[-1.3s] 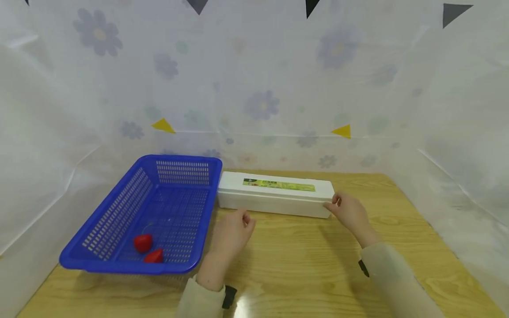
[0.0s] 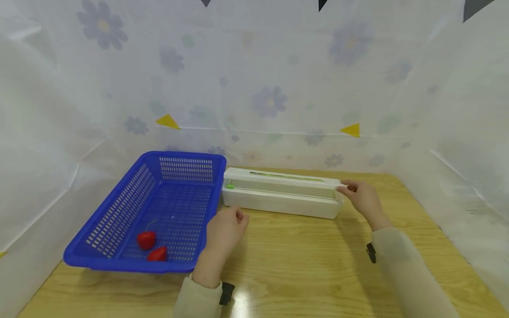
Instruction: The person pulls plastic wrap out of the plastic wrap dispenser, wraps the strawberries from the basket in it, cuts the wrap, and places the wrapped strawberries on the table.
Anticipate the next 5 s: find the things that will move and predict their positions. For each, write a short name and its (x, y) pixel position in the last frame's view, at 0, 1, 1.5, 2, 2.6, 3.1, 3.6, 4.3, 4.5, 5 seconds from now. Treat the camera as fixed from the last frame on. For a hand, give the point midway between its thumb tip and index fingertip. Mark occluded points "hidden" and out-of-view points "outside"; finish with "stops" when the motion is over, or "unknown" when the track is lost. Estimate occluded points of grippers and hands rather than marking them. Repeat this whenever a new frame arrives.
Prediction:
left hand: (246, 219) (250, 220) (250, 219) (251, 220) (256, 221) (260, 200) (244, 184) (248, 183) (248, 183) (269, 183)
right hand: (340, 185) (339, 165) (335, 174) (332, 176) (325, 202) (334, 196) (332, 197) (326, 196) (329, 195) (325, 180)

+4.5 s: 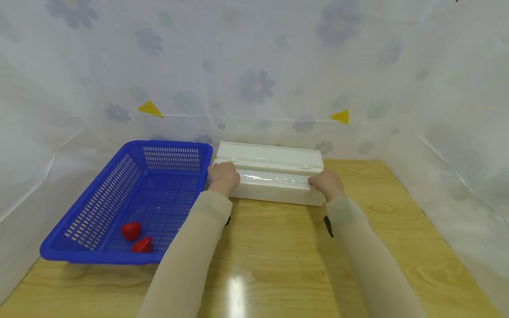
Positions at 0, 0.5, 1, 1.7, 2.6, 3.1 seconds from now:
clear plastic wrap sheet: (273, 178) (277, 176) (279, 174) (273, 173) (276, 168) (278, 167)
left hand: (235, 174) (257, 173) (258, 168) (235, 170) (233, 149) (232, 145)
right hand: (316, 185) (313, 170) (310, 170) (314, 166) (325, 158) (335, 152)

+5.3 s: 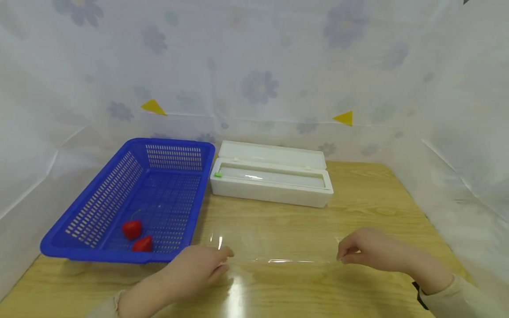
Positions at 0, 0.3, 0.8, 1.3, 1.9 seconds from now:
left hand: (229, 265) (227, 276) (228, 264) (225, 261) (222, 264)
right hand: (342, 264) (332, 272) (320, 270) (323, 271) (330, 276)

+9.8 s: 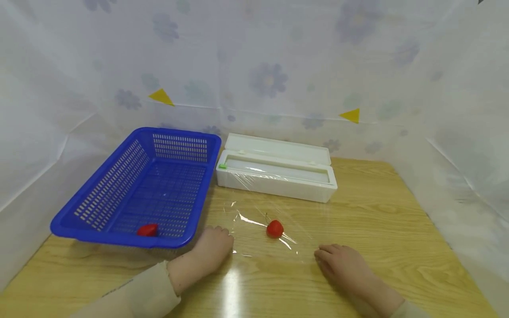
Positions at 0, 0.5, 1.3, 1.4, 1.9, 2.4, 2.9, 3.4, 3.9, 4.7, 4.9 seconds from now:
clear plastic wrap sheet: (275, 219) (276, 218) (276, 215) (276, 215) (277, 210) (278, 210) (279, 209) (279, 207) (280, 207) stops
red strawberry: (275, 229) (275, 229) (275, 229) (275, 229) (275, 229) (275, 229) (275, 229) (275, 229) (275, 229) (283, 217) (282, 217)
left hand: (227, 250) (225, 247) (231, 235) (234, 232) (234, 217) (240, 208) (241, 207) (241, 206) (265, 215) stops
right hand: (319, 258) (320, 253) (322, 240) (321, 239) (323, 233) (323, 225) (326, 222) (323, 221) (314, 211) (291, 224) (290, 224)

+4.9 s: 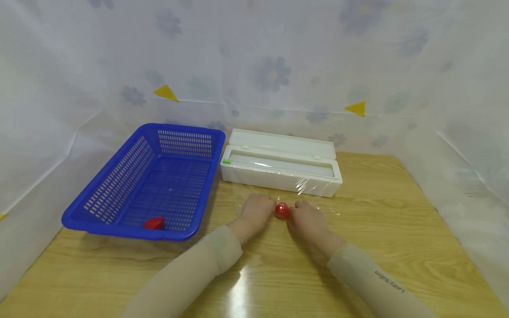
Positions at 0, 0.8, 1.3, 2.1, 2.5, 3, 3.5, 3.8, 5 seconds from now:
clear plastic wrap sheet: (282, 198) (282, 193) (281, 191) (280, 184) (279, 183) (280, 181) stops
red strawberry: (282, 211) (281, 205) (279, 200) (278, 193) (276, 192) (277, 189) stops
left hand: (272, 209) (272, 204) (269, 204) (268, 203) (271, 198) (274, 192) (267, 191) (267, 192) (266, 188)
right hand: (294, 219) (294, 211) (295, 201) (287, 196) (289, 189) (289, 189) (299, 187) (296, 184) (304, 188)

